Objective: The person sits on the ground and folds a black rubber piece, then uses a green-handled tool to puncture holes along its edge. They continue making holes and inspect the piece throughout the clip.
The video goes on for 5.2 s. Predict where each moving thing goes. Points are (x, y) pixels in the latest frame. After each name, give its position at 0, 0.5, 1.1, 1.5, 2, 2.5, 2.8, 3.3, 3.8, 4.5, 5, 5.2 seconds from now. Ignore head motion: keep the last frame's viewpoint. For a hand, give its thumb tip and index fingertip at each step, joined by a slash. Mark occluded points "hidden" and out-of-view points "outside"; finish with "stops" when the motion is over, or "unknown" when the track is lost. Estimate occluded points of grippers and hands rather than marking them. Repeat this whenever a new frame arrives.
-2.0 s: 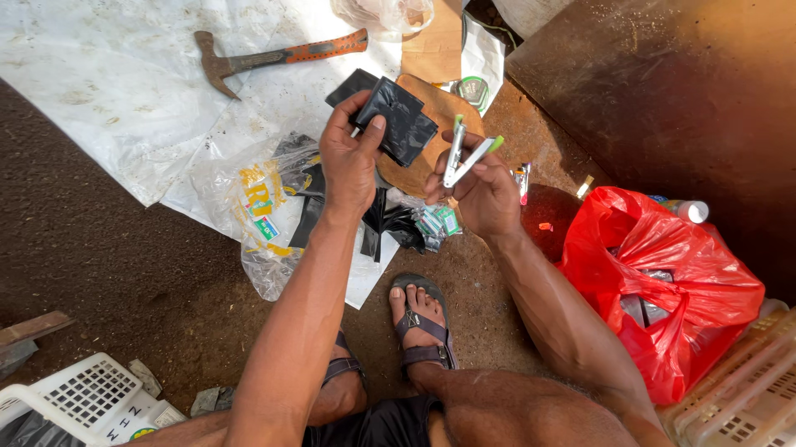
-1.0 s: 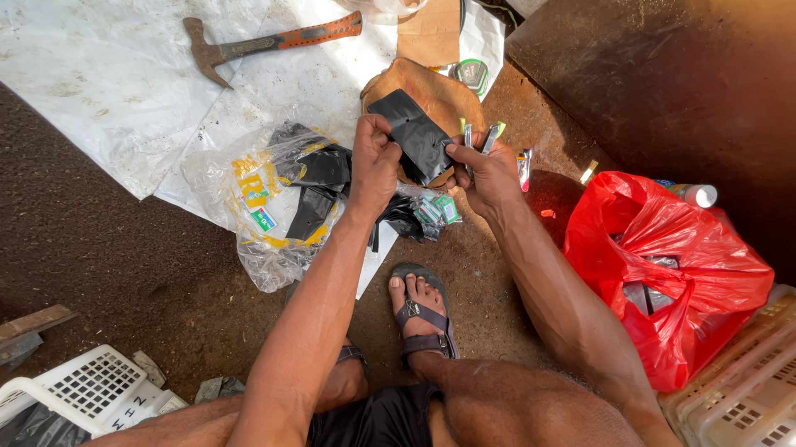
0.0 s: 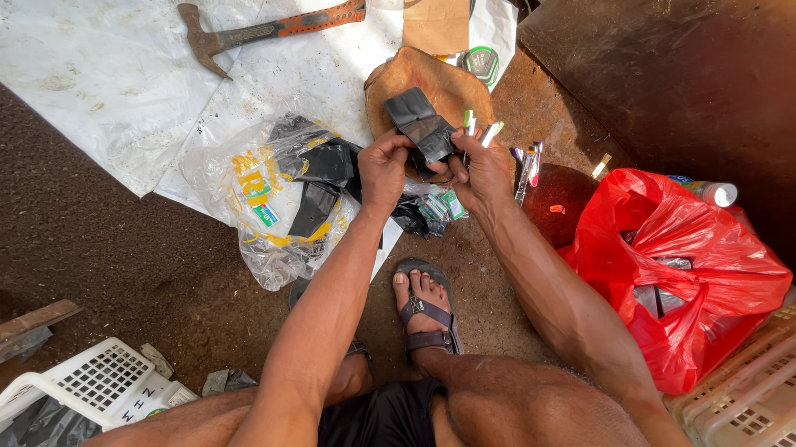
folded stack of black plastic strips: (420, 127) (421, 116) (409, 89) (405, 83) (405, 74) (408, 76) (410, 73) (416, 74) (429, 76) (437, 78) (441, 78) (444, 80)
green-tipped metal stapler: (478, 135) (482, 139) (465, 140) (461, 144) (452, 150) (459, 147) (458, 152) (461, 150) (466, 162) (469, 160) (470, 157) (473, 154)
left hand: (406, 149)/(415, 147) (416, 125)/(425, 125) (437, 123)/(423, 97) (438, 125)/(418, 89) (400, 101)/(408, 87) (431, 122)/(416, 82) (431, 123)/(419, 82) (434, 125)/(423, 81) (446, 130)/(436, 87) (448, 136)/(443, 90) (452, 138)/(447, 93) (452, 141)/(447, 93)
right hand: (457, 135)/(459, 136) (454, 146)/(461, 145) (453, 145)/(456, 139) (448, 149)/(458, 142) (442, 154)/(453, 147) (445, 148)/(457, 140) (464, 157)/(459, 133) (455, 170)/(482, 106) (471, 172)/(463, 135) (469, 173)/(463, 142) (469, 164)/(467, 141) (469, 159)/(467, 140)

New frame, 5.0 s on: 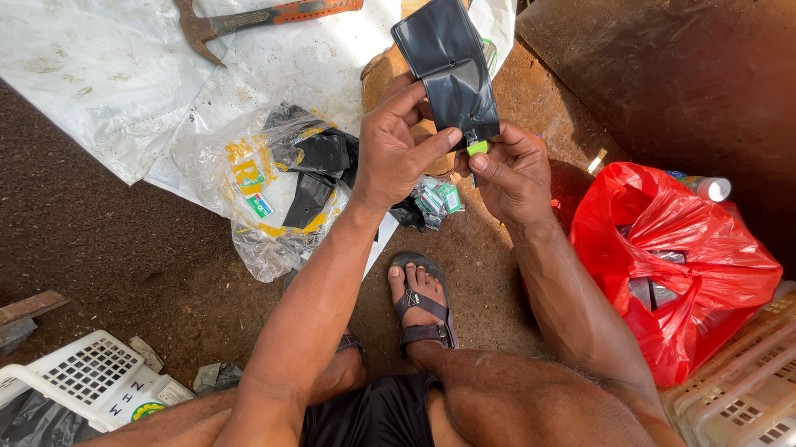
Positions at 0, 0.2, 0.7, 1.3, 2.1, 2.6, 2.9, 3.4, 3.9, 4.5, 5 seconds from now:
folded stack of black plastic strips: (448, 67) (451, 69) (439, 67) (447, 68) (450, 75) (449, 76) (455, 82) (471, 89) (453, 109) (450, 91) (439, 87)
green-tipped metal stapler: (475, 151) (478, 149) (485, 151) (490, 147) (469, 158) (464, 157) (461, 158) (550, 127) (531, 137) (516, 143) (518, 145)
left hand: (457, 131)/(453, 83) (457, 134)/(453, 84) (448, 130)/(441, 83) (454, 134)/(447, 85) (441, 108)/(454, 89) (442, 110)/(455, 91) (440, 114)/(460, 101) (459, 133)/(458, 99) (449, 124)/(458, 92) (446, 126)/(458, 100) (447, 136)/(448, 87)
right hand: (474, 159)/(472, 134) (474, 154)/(472, 134) (489, 155)/(475, 133) (492, 152)/(485, 131) (471, 169)/(461, 140) (463, 166)/(459, 140) (460, 165)/(460, 142) (497, 125)/(516, 89) (491, 136)/(497, 134) (488, 135)/(493, 133) (473, 151)/(483, 147)

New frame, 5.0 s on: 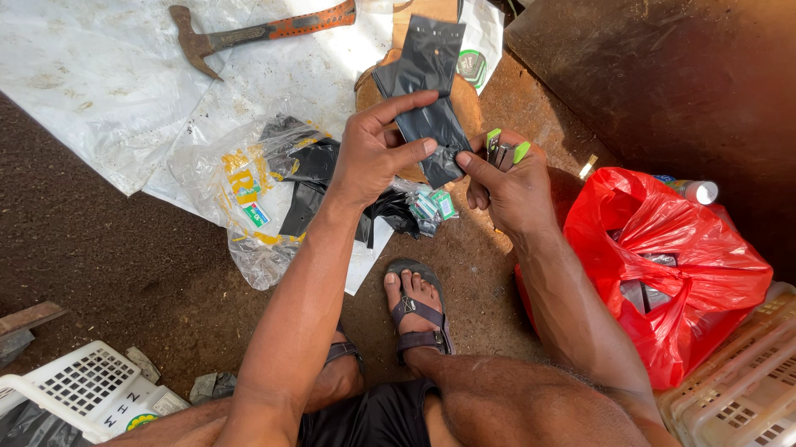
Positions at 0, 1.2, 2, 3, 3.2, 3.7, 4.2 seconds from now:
green-tipped metal stapler: (504, 151) (459, 174) (462, 174) (479, 165) (477, 163) (468, 176) (457, 180)
right hand: (461, 158)/(471, 155) (468, 171)/(449, 157) (469, 172)/(453, 159) (489, 159)/(470, 149) (488, 157)/(471, 148) (480, 172)/(460, 161) (464, 178)/(453, 165)

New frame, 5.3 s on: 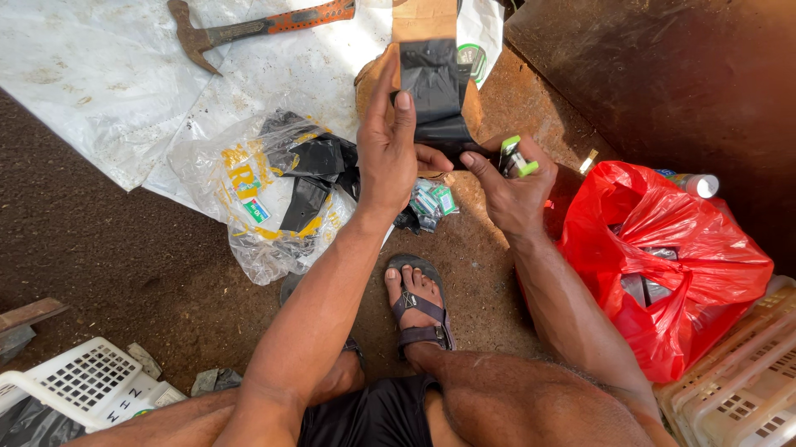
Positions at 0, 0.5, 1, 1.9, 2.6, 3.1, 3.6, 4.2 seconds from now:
folded stack of black plastic strips: (435, 102) (447, 103) (413, 80) (433, 92) (430, 92) (430, 95) (431, 93) (446, 102)
green-tipped metal stapler: (515, 159) (537, 162) (483, 162) (468, 168) (481, 160) (482, 158) (463, 174) (516, 156)
left hand: (403, 99)/(405, 64) (441, 142)/(440, 94) (424, 122)/(404, 56) (439, 133)/(430, 67) (435, 136)/(427, 68) (439, 136)/(430, 70) (442, 134)/(427, 68) (440, 140)/(440, 80)
right hand: (465, 154)/(482, 151) (498, 135)/(507, 141) (498, 151)/(475, 147) (478, 162)/(462, 155) (490, 151)/(474, 146) (489, 149)/(477, 146) (473, 170)/(462, 167) (471, 159)/(470, 154)

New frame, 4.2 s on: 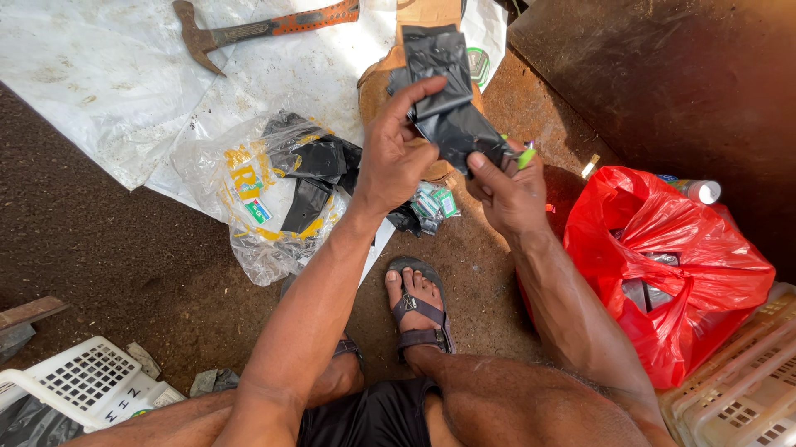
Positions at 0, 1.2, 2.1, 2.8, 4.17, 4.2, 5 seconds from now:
folded stack of black plastic strips: (446, 104) (446, 111) (425, 86) (435, 89) (434, 88) (435, 88) (448, 100)
green-tipped metal stapler: (516, 158) (529, 145) (471, 172) (472, 165) (465, 174) (465, 174) (546, 152)
left hand: (440, 142)/(441, 82) (456, 153)/(450, 87) (442, 133)/(423, 57) (448, 138)/(433, 62) (449, 135)/(431, 60) (450, 136)/(432, 61) (445, 134)/(452, 96)
right hand: (472, 161)/(470, 156) (483, 153)/(489, 148) (482, 167)/(460, 151) (475, 165)/(468, 153) (471, 173)/(459, 159) (471, 174)/(459, 159) (502, 156)/(510, 125)

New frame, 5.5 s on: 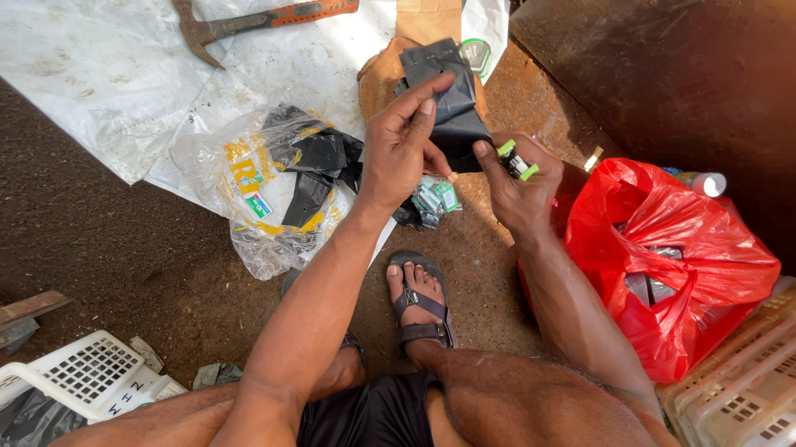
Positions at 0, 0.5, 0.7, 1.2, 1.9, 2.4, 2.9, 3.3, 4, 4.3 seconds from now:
folded stack of black plastic strips: (448, 104) (435, 91) (411, 77) (424, 82) (429, 81) (431, 84) (431, 83) (432, 85) (442, 100) (431, 101)
green-tipped metal stapler: (516, 163) (517, 160) (482, 164) (472, 162) (480, 161) (488, 151) (470, 170) (463, 165) (532, 146) (511, 152)
left hand: (430, 97)/(449, 70) (450, 134)/(432, 64) (433, 118)/(410, 45) (443, 126)/(425, 56) (446, 126)/(430, 57) (447, 128)/(431, 60) (450, 126)/(433, 59) (452, 128)/(435, 61) (442, 136)/(442, 86) (414, 101)/(402, 48)
right hand: (477, 143)/(483, 152) (484, 154)/(482, 159) (498, 152)/(466, 144) (479, 156)/(460, 146) (488, 154)/(470, 143) (490, 143)/(479, 140) (476, 164)/(460, 155) (467, 161)/(459, 155) (488, 153)/(489, 140) (464, 154)/(478, 153)

